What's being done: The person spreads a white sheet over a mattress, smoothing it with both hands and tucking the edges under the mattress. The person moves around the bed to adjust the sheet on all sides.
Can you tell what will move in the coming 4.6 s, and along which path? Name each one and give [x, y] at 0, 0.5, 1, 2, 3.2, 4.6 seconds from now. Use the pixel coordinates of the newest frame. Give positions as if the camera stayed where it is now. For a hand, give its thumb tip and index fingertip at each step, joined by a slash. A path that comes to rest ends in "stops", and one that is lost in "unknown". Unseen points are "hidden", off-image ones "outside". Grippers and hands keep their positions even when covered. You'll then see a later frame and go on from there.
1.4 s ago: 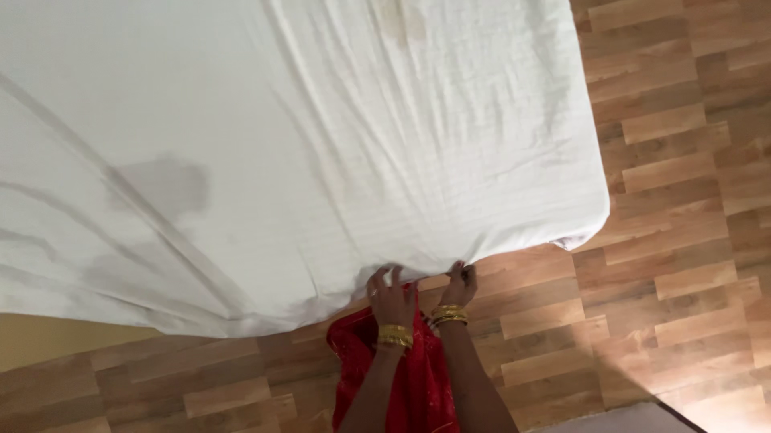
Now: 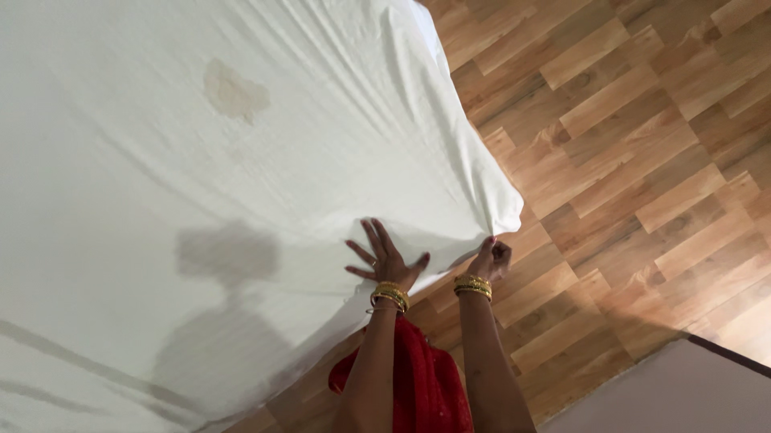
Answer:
white bed sheet: [229, 198] [229, 180] [227, 154] [245, 141] [229, 154] [193, 262]
left hand: [433, 255]/[373, 218] [435, 263]/[380, 214] [435, 262]/[379, 216] [465, 241]/[437, 177] [485, 225]/[461, 193] [272, 374]/[279, 379]
right hand: [490, 238]/[488, 246] [505, 215]/[510, 221] [500, 200]/[509, 200] [527, 196]/[544, 195] [487, 189]/[493, 176] [316, 347]/[313, 342]

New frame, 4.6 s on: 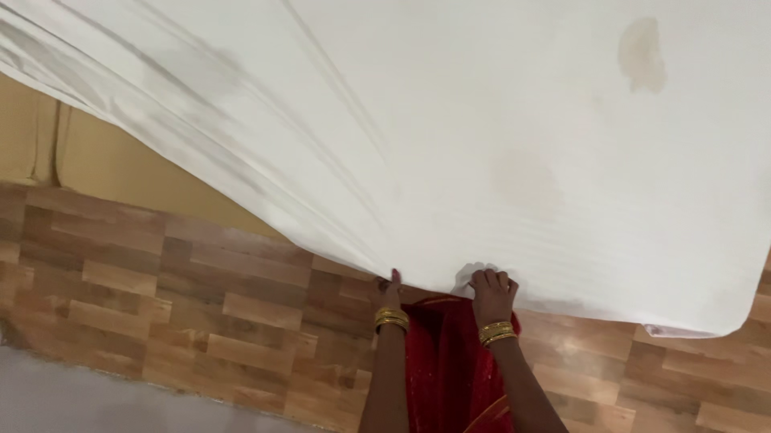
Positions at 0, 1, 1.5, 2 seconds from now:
white bed sheet: [434, 138] [597, 132] [568, 116] [582, 133]
left hand: [395, 267]/[386, 273] [541, 272]/[514, 285] [527, 276]/[492, 287] [502, 243]/[483, 251]
right hand: [471, 284]/[472, 279] [577, 303]/[587, 269] [569, 302]/[580, 270] [575, 288]/[580, 263]

